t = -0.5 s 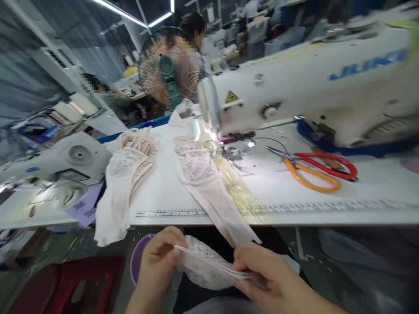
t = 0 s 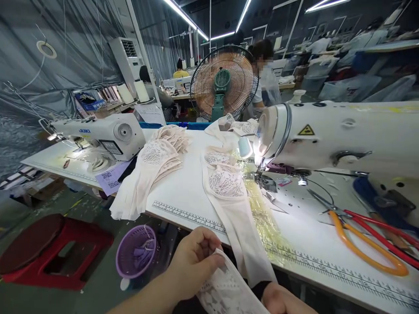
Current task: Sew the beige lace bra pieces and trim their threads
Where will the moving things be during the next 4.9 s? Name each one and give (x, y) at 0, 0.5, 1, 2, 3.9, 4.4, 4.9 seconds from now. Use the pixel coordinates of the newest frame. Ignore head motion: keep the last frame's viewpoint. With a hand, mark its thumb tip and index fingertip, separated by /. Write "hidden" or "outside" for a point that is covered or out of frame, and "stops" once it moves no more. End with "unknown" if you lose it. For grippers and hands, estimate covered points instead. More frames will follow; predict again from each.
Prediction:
beige lace bra piece: (226, 290) (251, 306) outside (226, 282) hidden hidden outside
left hand: (230, 260)/(219, 248) (253, 289)/(251, 263) (258, 293)/(250, 295) (219, 248)/(211, 252) unknown

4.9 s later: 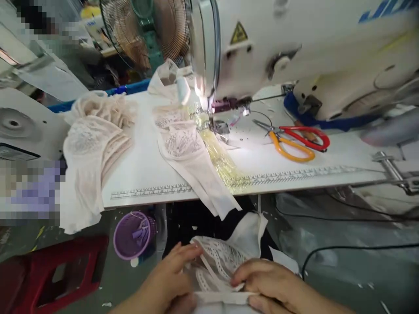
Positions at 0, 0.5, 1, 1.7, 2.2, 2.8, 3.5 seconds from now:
beige lace bra piece: (221, 266) (225, 263) (224, 250) (205, 249) (203, 252) (210, 235) (231, 255)
left hand: (192, 298)/(193, 309) (200, 275)/(208, 286) (215, 250)/(216, 260) (197, 239)/(196, 236) (185, 237)/(184, 243) (182, 230)/(184, 231) (219, 244)/(229, 247)
right hand: (251, 300)/(239, 304) (251, 276)/(241, 276) (238, 261)/(230, 262) (235, 245)/(232, 254) (240, 244)/(235, 250) (245, 248)/(253, 263) (244, 250)/(251, 265)

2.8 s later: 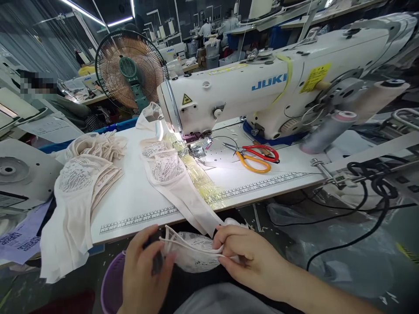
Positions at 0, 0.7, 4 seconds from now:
beige lace bra piece: (193, 251) (212, 267) (200, 247)
left hand: (169, 251)/(169, 251) (202, 259)/(210, 259) (201, 231)/(193, 236)
right hand: (224, 258)/(230, 271) (223, 260)/(229, 273) (212, 247)/(208, 237)

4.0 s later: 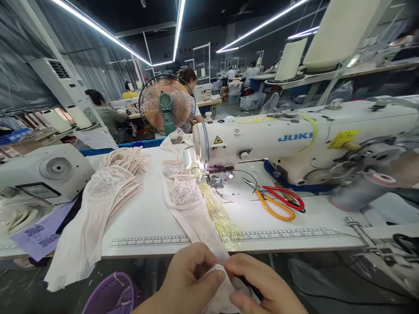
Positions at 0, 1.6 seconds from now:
beige lace bra piece: (219, 292) (200, 297)
left hand: (222, 273)/(212, 277) (183, 258)/(172, 257)
right hand: (235, 297)/(229, 283) (222, 296)/(215, 295)

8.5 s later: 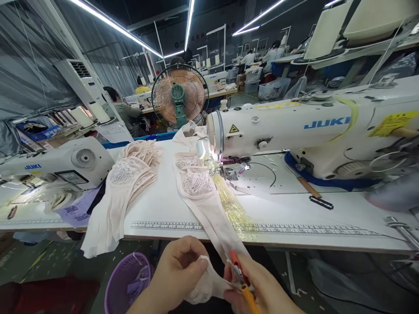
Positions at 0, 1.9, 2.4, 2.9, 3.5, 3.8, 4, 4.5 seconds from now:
beige lace bra piece: (206, 283) outside outside outside (197, 309) (201, 310) outside outside
red and orange scissors: (242, 281) (224, 313) outside outside outside (225, 306) (210, 310) outside
left hand: (210, 262)/(204, 265) (154, 299)/(151, 304) (135, 309)/(136, 311) (145, 286)/(144, 291) (201, 305)/(201, 313) (190, 303)/(187, 312) (180, 311)/outside (177, 310)/outside
right hand: (231, 296)/(232, 280) (205, 291)/(202, 290) outside unknown

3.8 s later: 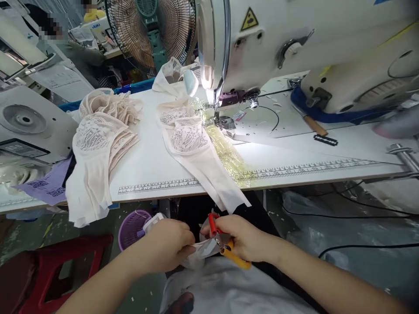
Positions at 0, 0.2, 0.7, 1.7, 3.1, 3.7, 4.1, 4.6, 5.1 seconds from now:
beige lace bra piece: (200, 251) (185, 257) (192, 263) (207, 256) (208, 252) (204, 251) (214, 241) (219, 237) (228, 237)
red and orange scissors: (221, 243) (207, 249) (238, 245) (285, 239) (270, 220) (261, 232) (267, 227) (265, 224) (278, 237)
left hand: (188, 249)/(186, 256) (179, 256)/(183, 258) (176, 258)/(169, 270) (174, 254)/(165, 266) (161, 250)/(158, 250) (208, 233)/(215, 229) (239, 230)/(234, 238) (238, 229)/(236, 235) (244, 226)/(240, 232)
right hand: (220, 250)/(217, 245) (213, 256)/(214, 248) (237, 249)/(242, 246) (259, 232)/(261, 233) (248, 229)/(251, 221) (246, 232)/(249, 229) (246, 228)/(249, 221) (246, 225)/(249, 219) (270, 258)/(280, 242)

